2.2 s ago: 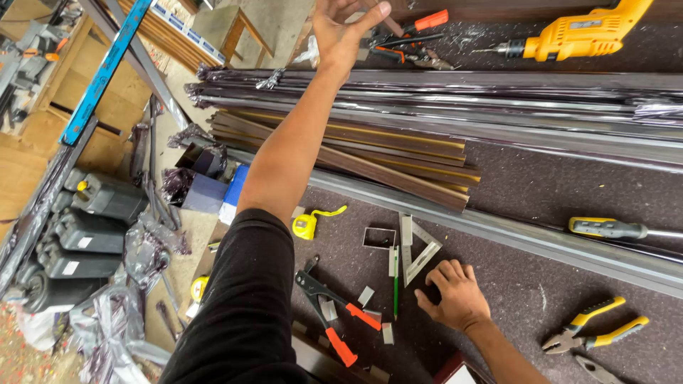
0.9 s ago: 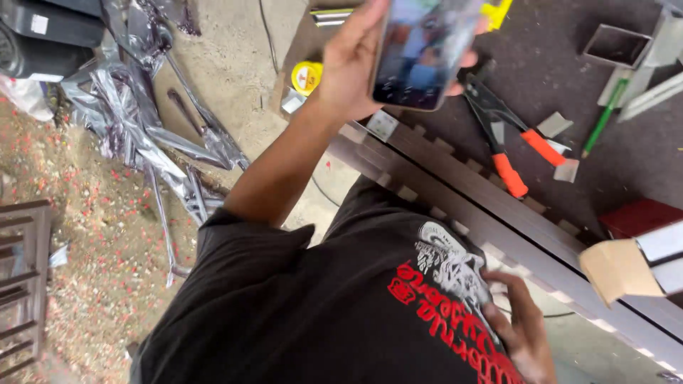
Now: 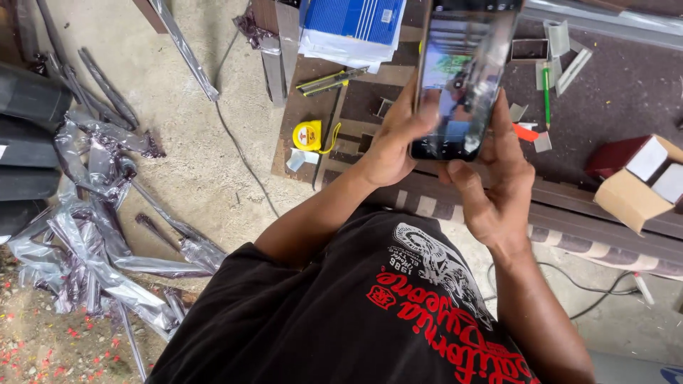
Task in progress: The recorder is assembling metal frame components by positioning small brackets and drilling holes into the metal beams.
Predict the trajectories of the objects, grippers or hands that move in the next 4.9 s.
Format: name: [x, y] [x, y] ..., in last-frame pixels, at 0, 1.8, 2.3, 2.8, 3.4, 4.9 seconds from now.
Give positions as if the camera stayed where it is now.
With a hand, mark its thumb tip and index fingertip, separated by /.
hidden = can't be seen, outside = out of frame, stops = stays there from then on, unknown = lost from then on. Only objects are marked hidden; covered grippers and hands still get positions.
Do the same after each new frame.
smartphone: [464, 75] [302, 139] [479, 137] [402, 212] [339, 253] hidden
left hand: [431, 118]/[441, 60] [247, 124]/[309, 92] [439, 113]/[502, 110] [418, 215]/[414, 196] [373, 234]/[370, 228] [377, 239]/[378, 233]

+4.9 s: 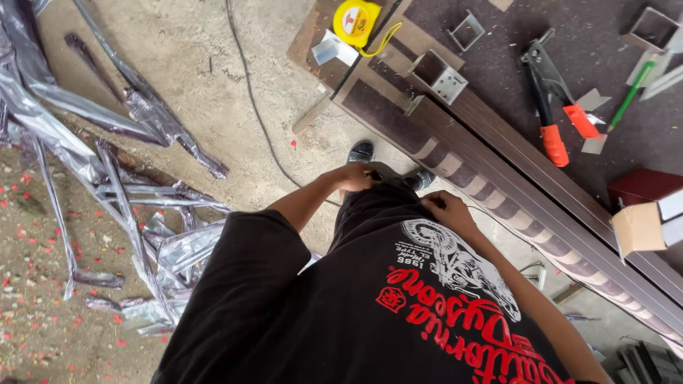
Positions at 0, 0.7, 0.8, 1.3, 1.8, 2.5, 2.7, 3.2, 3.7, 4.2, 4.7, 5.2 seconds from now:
short rectangular metal tube offcut: [430, 68] [430, 68] [430, 68] [440, 61] [449, 54] [466, 65] [464, 65] [459, 65] [455, 65] [458, 61] [466, 59] [475, 56]
long brown metal beam with riveted end bracket: [566, 194] [566, 194] [566, 194] [566, 194] [601, 175] [602, 186] [578, 175] [585, 192] stops
left hand: [380, 183]/[379, 175] [397, 160]/[392, 139] [442, 141]/[441, 118] [436, 76]/[480, 31] [443, 79]/[487, 52] [470, 94]/[496, 63] [466, 92]/[489, 63] [469, 93]/[485, 73] [446, 82]/[466, 55] [454, 79]/[474, 54] [471, 85]/[495, 55] [470, 77]/[513, 36]
right hand: [426, 202]/[429, 199] [501, 210]/[492, 195] [530, 220]/[516, 204] [605, 233]/[586, 223] [528, 178]/[545, 143] [518, 125]/[535, 105] [509, 121]/[538, 95] [494, 116]/[521, 80] [494, 117]/[524, 86] [494, 112]/[523, 81] [496, 105]/[528, 74] [488, 101]/[523, 52]

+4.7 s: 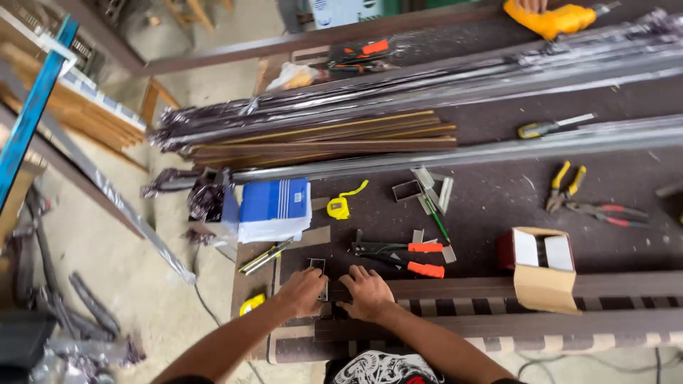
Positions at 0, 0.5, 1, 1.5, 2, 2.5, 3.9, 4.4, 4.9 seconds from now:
yellow-handled pliers: [563, 187] [563, 187] hidden hidden hidden hidden hidden hidden [539, 254]
short rectangular metal tube offcut: [314, 292] [316, 287] [331, 299] [335, 300] [355, 295] [371, 297] [332, 291] [321, 300] [313, 297]
long brown metal beam with riveted end bracket: [502, 287] [502, 287] [502, 287] [502, 287] [478, 302] [472, 302] [443, 292] stops
left hand: [320, 306]/[321, 281] [314, 303]/[316, 269] [339, 314]/[332, 275] [340, 319]/[334, 291] [361, 312]/[357, 289] [362, 309]/[366, 284] [343, 303]/[340, 277] [331, 311]/[327, 284] [324, 311]/[319, 283]
right hand: [340, 306]/[343, 277] [331, 309]/[327, 272] [328, 315]/[333, 290] [339, 315]/[337, 284] [369, 308]/[367, 283] [371, 307]/[374, 285] unknown

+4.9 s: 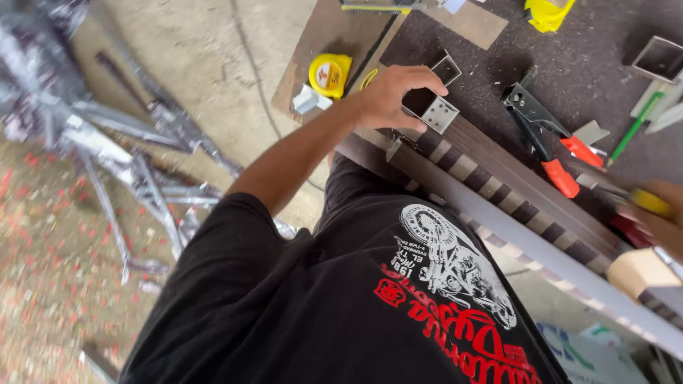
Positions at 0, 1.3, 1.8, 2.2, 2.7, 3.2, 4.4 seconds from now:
yellow-handled pliers: [635, 197] [501, 116] [491, 103] [482, 109] [492, 126] [520, 140] hidden
short rectangular metal tube offcut: [420, 102] [440, 96] [418, 84] [429, 88] [427, 96] [433, 99] [419, 76]
long brown metal beam with riveted end bracket: [544, 197] [544, 197] [544, 197] [544, 197] [544, 197] [544, 197] [524, 166]
left hand: [423, 132]/[446, 95] [437, 119]/[454, 80] [425, 103]/[440, 60] [428, 113]/[445, 76] [430, 119]/[447, 83] [434, 122]/[456, 87] [412, 101]/[436, 72]
right hand: [615, 217]/[619, 214] [496, 139]/[524, 153] [517, 126]/[522, 118] [498, 146]/[509, 135] [507, 165]/[516, 155] [504, 150]/[527, 150] [432, 114]/[455, 91]

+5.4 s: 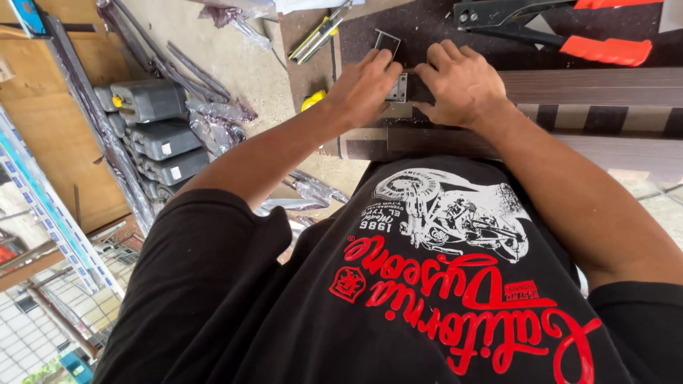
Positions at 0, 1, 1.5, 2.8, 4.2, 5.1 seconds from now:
yellow-handled pliers: hidden outside outside outside outside [432, 75]
short rectangular metal tube offcut: [388, 86] [382, 92] [394, 96] [434, 96] [361, 71] [338, 98]
long brown metal beam with riveted end bracket: [555, 86] [543, 97] [556, 114] [628, 116] [571, 101] [571, 101]
left hand: [384, 103]/[395, 68] [381, 109]/[383, 70] [412, 113]/[397, 54] [425, 110]/[426, 80] [362, 96]/[369, 51] [412, 109]/[407, 75]
right hand: [416, 110]/[419, 72] [400, 113]/[405, 66] [405, 116]/[406, 78] [444, 119]/[454, 75] outside [470, 76]/[494, 64]

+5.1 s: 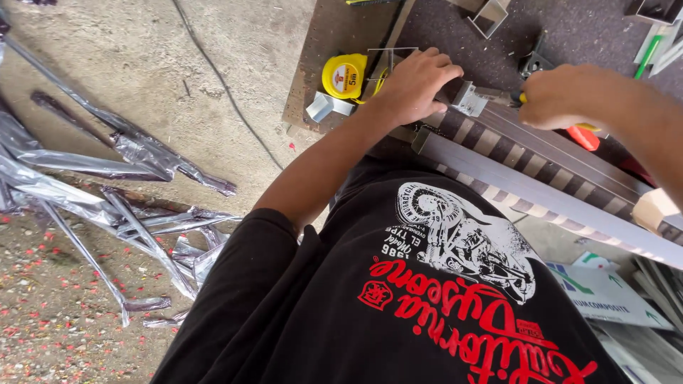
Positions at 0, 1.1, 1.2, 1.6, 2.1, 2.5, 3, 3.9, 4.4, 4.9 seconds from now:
yellow-handled pliers: [528, 99] [518, 104] [517, 99] [521, 121] [561, 85] [643, 96] stops
short rectangular metal tube offcut: [391, 66] [391, 66] [391, 66] [391, 66] [423, 76] [450, 85] [446, 89] [460, 93] [457, 89] [498, 155]
long brown metal beam with riveted end bracket: [571, 155] [571, 155] [571, 155] [571, 155] [571, 155] [571, 155] [544, 149] [570, 156] [587, 166] [587, 166]
left hand: [444, 109]/[460, 73] [452, 111]/[469, 73] [453, 111]/[470, 73] [455, 112]/[472, 76] [401, 88]/[423, 47] [436, 101]/[468, 64] [435, 106]/[467, 72] [442, 107]/[463, 77] [437, 105]/[495, 34] [450, 114]/[486, 46]
right hand: [535, 111]/[546, 107] [529, 133]/[548, 127] [528, 131]/[554, 128] [515, 121]/[528, 132] [533, 100]/[562, 104] [475, 118]/[510, 64] [452, 112]/[475, 85] [455, 115]/[478, 81] [459, 114]/[472, 82] [484, 169]/[506, 129]

